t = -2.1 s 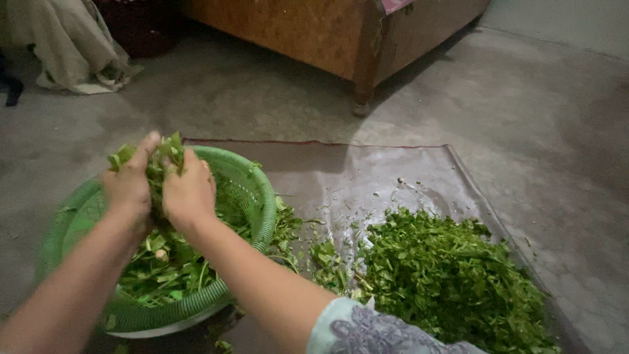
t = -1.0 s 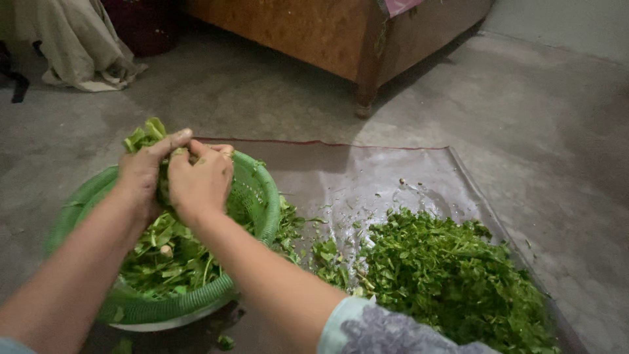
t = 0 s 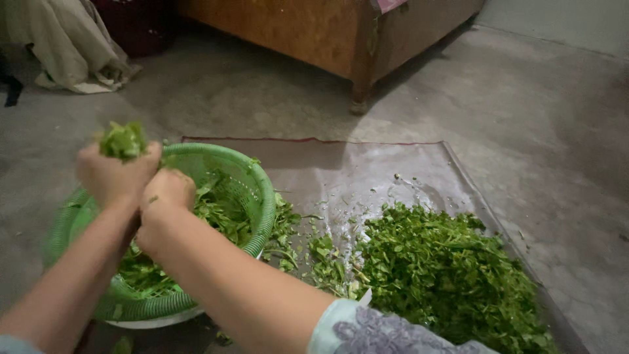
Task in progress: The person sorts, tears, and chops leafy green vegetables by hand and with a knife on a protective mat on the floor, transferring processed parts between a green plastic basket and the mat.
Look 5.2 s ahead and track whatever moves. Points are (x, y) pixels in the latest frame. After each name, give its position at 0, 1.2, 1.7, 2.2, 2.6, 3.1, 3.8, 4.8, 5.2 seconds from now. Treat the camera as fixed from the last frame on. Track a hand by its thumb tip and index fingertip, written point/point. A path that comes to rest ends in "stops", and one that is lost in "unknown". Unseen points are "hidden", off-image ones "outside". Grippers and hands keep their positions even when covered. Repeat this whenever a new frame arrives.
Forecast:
bunch of leafy greens: (126, 152) (92, 175) (229, 190) (302, 210) (323, 195) (361, 185) (421, 192) (372, 176) (409, 188)
yellow-handled knife: (365, 299) (365, 299) (365, 299) (346, 330) (363, 309) (428, 174) (488, 192) (431, 192) (452, 195)
left hand: (145, 150)/(128, 156) (121, 173)/(98, 182) (248, 194)/(232, 185) (313, 220)/(303, 211) (332, 204)/(319, 193) (378, 197)/(366, 190) (426, 198)/(407, 203) (386, 192)/(374, 190) (416, 190)/(407, 195)
right hand: (171, 173)/(151, 181) (172, 163)/(162, 146) (288, 233)/(289, 227) (323, 347)/(326, 335) (355, 305)/(349, 270) (418, 174)/(411, 182) (441, 198)/(435, 209) (417, 187)/(403, 193) (424, 197)/(415, 205)

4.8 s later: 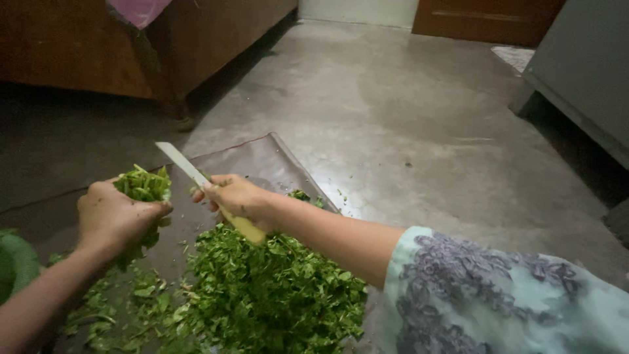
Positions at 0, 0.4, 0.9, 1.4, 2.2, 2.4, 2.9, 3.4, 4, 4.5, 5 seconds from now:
bunch of leafy greens: (144, 195) (180, 195) (213, 188) (218, 196) (191, 211) (180, 216) (196, 219) (212, 212) (165, 228) (194, 197) (195, 206)
yellow-handled knife: (209, 191) (202, 192) (218, 191) (245, 240) (205, 187) (183, 190) (199, 196) (216, 204) (252, 221) (226, 190) (241, 206)
left hand: (166, 205)/(154, 208) (191, 194)/(187, 201) (219, 198)/(209, 197) (208, 198)/(203, 205) (208, 220)/(205, 207) (199, 216)/(204, 216) (220, 216)/(221, 213) (220, 212)/(211, 223) (186, 216)/(171, 196) (188, 162)/(203, 171) (203, 184)/(209, 188)
right hand: (203, 189)/(199, 199) (172, 202)/(206, 207) (203, 190)/(232, 217) (214, 185)/(222, 225) (190, 193)/(221, 217) (192, 196)/(211, 213) (204, 196)/(222, 212) (199, 195)/(242, 226) (210, 182)/(219, 217) (191, 188)/(196, 196) (227, 179)/(217, 189)

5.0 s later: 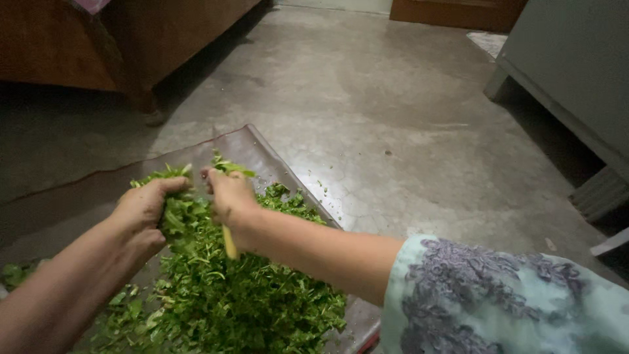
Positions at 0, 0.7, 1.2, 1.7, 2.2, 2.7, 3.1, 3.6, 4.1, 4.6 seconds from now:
bunch of leafy greens: (175, 202) (179, 174) (139, 192) (187, 189) (191, 197) (192, 194) (197, 219) (190, 221) (155, 198) (173, 136)
yellow-handled knife: (222, 202) (208, 194) (222, 204) (217, 202) (231, 236) (211, 208) (224, 249) (224, 247) (218, 221) (207, 158)
left hand: (184, 179)/(190, 183) (180, 157)/(188, 164) (157, 192)/(151, 196) (199, 194)/(189, 206) (206, 204)/(188, 206) (204, 203)/(192, 207) (194, 209)/(181, 215) (177, 208)/(169, 211) (146, 208)/(144, 203) (157, 163)/(142, 140)
right hand: (209, 174)/(198, 184) (179, 188)/(177, 198) (211, 190)/(205, 199) (172, 198)/(180, 196) (181, 200)/(211, 236) (174, 196)/(214, 223) (193, 196)/(207, 238) (195, 198)/(208, 236) (178, 180)/(197, 214) (182, 160)/(186, 158)

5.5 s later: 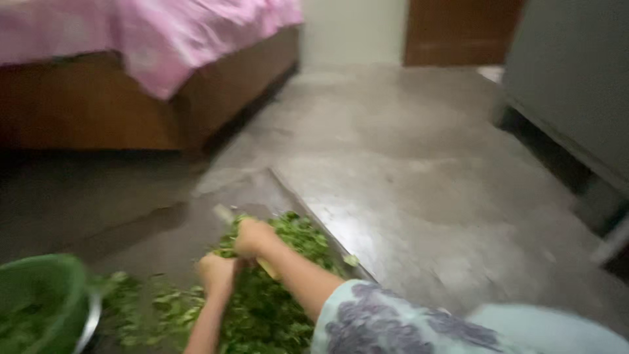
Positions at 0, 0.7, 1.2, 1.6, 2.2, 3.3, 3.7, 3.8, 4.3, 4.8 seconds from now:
bunch of leafy greens: (234, 258) (224, 267) (229, 260) (231, 260) (229, 246) (220, 265) (225, 256) (230, 260) (237, 274) hidden
yellow-handled knife: (246, 241) (229, 257) (229, 261) (232, 255) (253, 257) (225, 259) (227, 255) (231, 261) (260, 293) (250, 245)
left hand: (240, 245)/(228, 250) (235, 279)/(232, 249) (241, 277)/(232, 251) (242, 264)/(223, 233) (227, 253)/(197, 218) (238, 274)/(235, 270) (228, 247)/(221, 251) (230, 254)/(202, 237) (225, 259)/(227, 217) (220, 279)/(197, 234)
right hand: (236, 240)/(239, 227) (218, 266)/(250, 286) (220, 262)/(252, 283) (214, 261)/(254, 278) (244, 232)/(246, 267) (220, 257)/(253, 279) (212, 259)/(254, 279) (218, 260)/(256, 279) (244, 259)/(248, 289) (242, 249)/(251, 270)

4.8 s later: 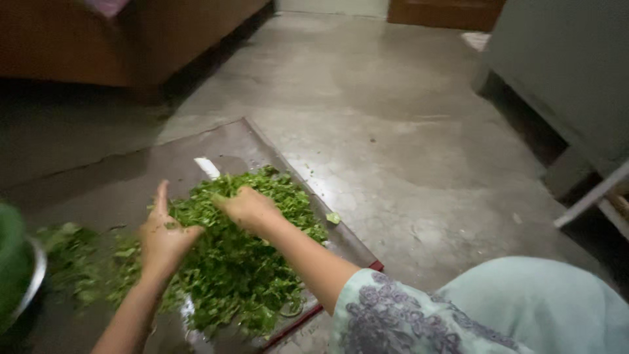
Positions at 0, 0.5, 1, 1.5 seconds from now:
yellow-handled knife: (228, 194) (200, 184) (238, 172) (222, 186)
handful of chopped greens: (197, 228) (174, 198) (223, 186) (207, 189)
left hand: (196, 228)/(166, 179) (177, 181)/(167, 177) (226, 177)/(223, 164) (222, 207)/(220, 186)
right hand: (219, 197)/(230, 220) (194, 188)/(203, 192) (230, 177)/(238, 179) (220, 177)/(222, 173)

